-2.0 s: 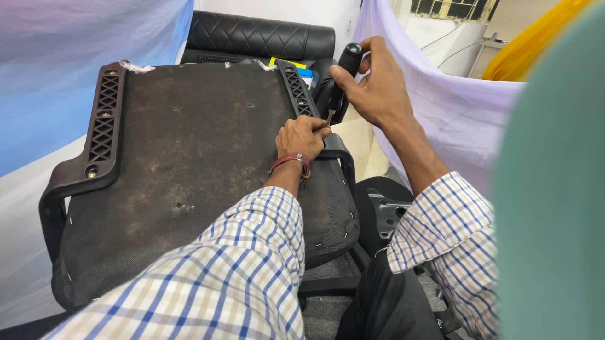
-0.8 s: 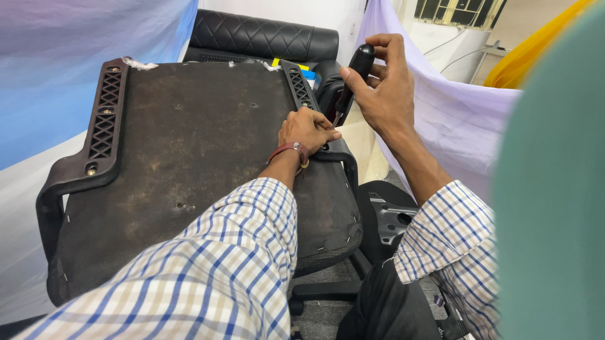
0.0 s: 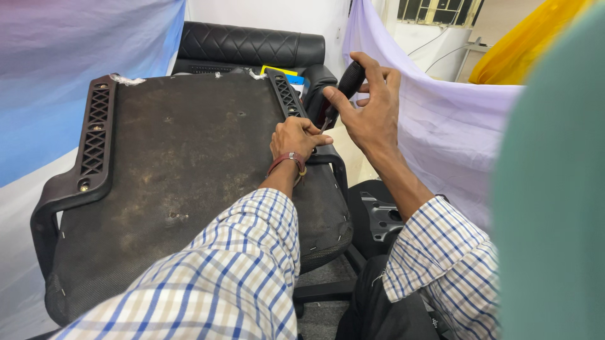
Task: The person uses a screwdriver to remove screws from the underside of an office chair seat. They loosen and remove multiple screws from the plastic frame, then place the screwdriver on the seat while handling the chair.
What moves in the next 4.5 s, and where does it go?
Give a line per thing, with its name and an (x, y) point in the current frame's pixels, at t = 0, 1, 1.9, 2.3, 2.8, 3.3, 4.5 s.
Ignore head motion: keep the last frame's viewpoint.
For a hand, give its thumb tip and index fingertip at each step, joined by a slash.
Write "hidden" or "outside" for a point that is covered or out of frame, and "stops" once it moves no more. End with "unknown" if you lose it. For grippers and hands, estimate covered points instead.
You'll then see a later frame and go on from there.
black-handled screwdriver: (342, 93) (342, 89) (344, 85) (336, 84) (339, 80) (342, 81) (346, 84)
left hand: (331, 141)/(321, 135) (331, 136)/(331, 126) (338, 127)/(339, 116) (338, 136)/(326, 129) (331, 128)/(331, 120) (336, 128)/(337, 119) (331, 133)/(333, 125)
right hand: (331, 88)/(353, 53) (335, 89)/(352, 55) (336, 77)/(349, 45) (327, 81)/(341, 47) (337, 78)/(353, 41) (339, 79)/(353, 44) (346, 77)/(364, 49)

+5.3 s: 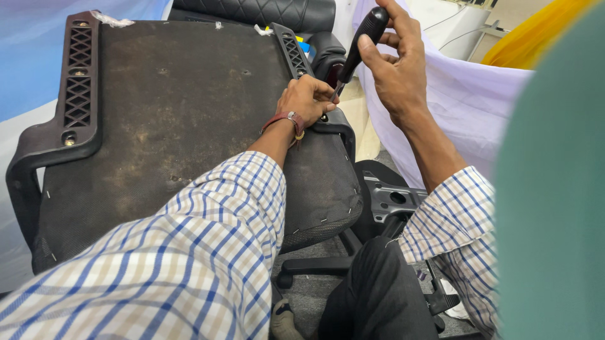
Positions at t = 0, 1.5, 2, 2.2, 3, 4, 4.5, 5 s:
black-handled screwdriver: (358, 51) (365, 52) (361, 50) (360, 55) (361, 55) (369, 60) (368, 56) (364, 55)
right hand: (358, 44)/(379, 1) (364, 42)/(383, 5) (365, 37)/outside (354, 43)/(373, 7) (361, 41)/(392, 1) (364, 44)/(404, 0) (366, 42)/(395, 2) (364, 43)/outside

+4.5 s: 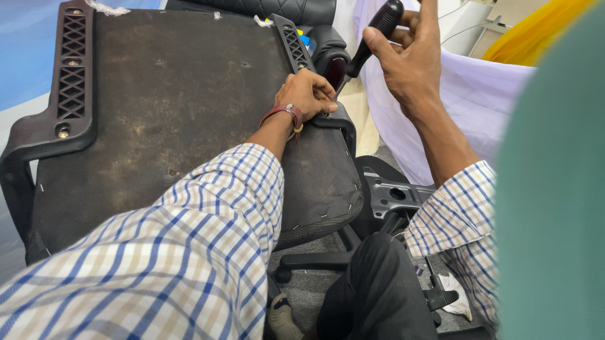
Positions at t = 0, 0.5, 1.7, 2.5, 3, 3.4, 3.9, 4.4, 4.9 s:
black-handled screwdriver: (367, 48) (363, 48) (368, 50) (365, 49) (361, 49) (377, 57) stops
left hand: (332, 109)/(333, 97) (332, 106)/(335, 95) (334, 105)/(340, 97) (331, 109)/(335, 100) (339, 106)/(336, 104) (337, 121)/(333, 103) stops
right hand: (366, 34)/outside (363, 35)/outside (376, 34)/outside (381, 33)/outside (350, 54)/(388, 11) (379, 55)/(405, 4) (380, 54)/(409, 6) (381, 55)/(405, 14) (381, 55)/(407, 14)

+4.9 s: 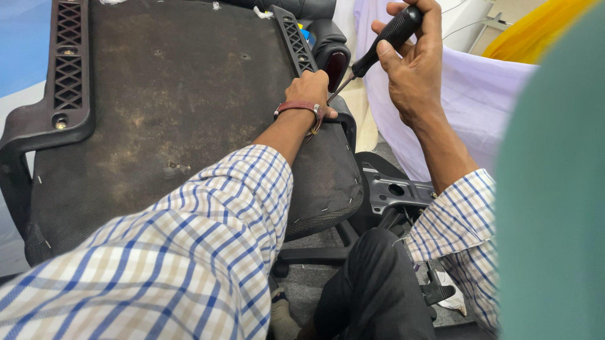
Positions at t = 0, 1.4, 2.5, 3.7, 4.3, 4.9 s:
black-handled screwdriver: (375, 54) (377, 50) (458, 127) outside (587, 322) (514, 244)
left hand: (332, 116)/(321, 94) (330, 109)/(319, 97) (380, 139)/(378, 130) (511, 332)/(495, 317) (499, 334)/(497, 334) (447, 268)/(449, 264)
right hand: (380, 48)/(407, 6) (378, 48)/(405, 6) (467, 102)/(449, 95) (591, 314)/(549, 306) (571, 292)/(530, 291) (499, 217)/(466, 221)

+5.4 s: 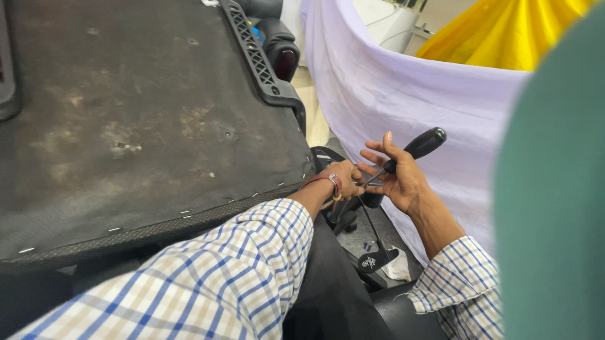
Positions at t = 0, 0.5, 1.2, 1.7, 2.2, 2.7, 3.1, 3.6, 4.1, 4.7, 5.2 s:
black-handled screwdriver: (404, 157) (368, 89) (289, 86) (323, 77) (332, 74) (314, 72) (322, 70) (332, 56) (329, 51) (317, 38) (320, 35)
black office chair seat with armrests: (147, 111) (147, 111) (147, 111) (147, 111) (137, 126) (101, 119) (111, 129) (108, 143) (128, 143) stops
left hand: (362, 191)/(364, 186) (325, 131)/(322, 122) (236, 104)/(236, 97) (284, 101)/(268, 78) (302, 112)/(282, 81) (299, 121)/(269, 82) (314, 136)/(281, 98) (319, 138)/(290, 104) (282, 94)/(271, 87) (281, 95)/(270, 75) (284, 96)/(277, 71)
right hand: (391, 134)/(368, 146) (347, 62)/(324, 83) (258, 65)/(252, 85) (296, 60)/(301, 70) (306, 56)/(314, 64) (286, 54)/(294, 64) (293, 51)/(300, 62) (301, 38)/(312, 55) (296, 41)/(310, 56) (282, 40)/(298, 55) (286, 35)/(296, 55)

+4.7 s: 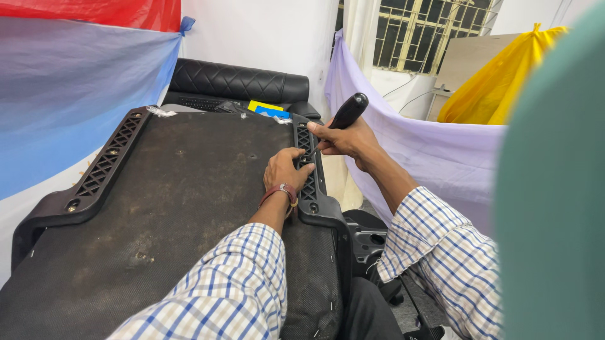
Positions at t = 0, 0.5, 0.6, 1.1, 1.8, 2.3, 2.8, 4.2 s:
black-handled screwdriver: (340, 122) (343, 119) (340, 119) (331, 116) (320, 107) (322, 104) (325, 105) (327, 107)
left hand: (312, 168)/(302, 152) (315, 169)/(309, 148) (315, 168)/(310, 147) (315, 153)/(315, 147) (311, 152)/(312, 150) (312, 146)/(316, 133) (318, 149)/(321, 146) (319, 150)/(319, 145)
right hand: (310, 127)/(324, 136) (313, 122)/(323, 136) (311, 122)/(322, 135) (304, 123)/(324, 136) (303, 103)/(333, 97) (308, 102)/(332, 100) (309, 86)/(328, 81) (317, 101)/(335, 105)

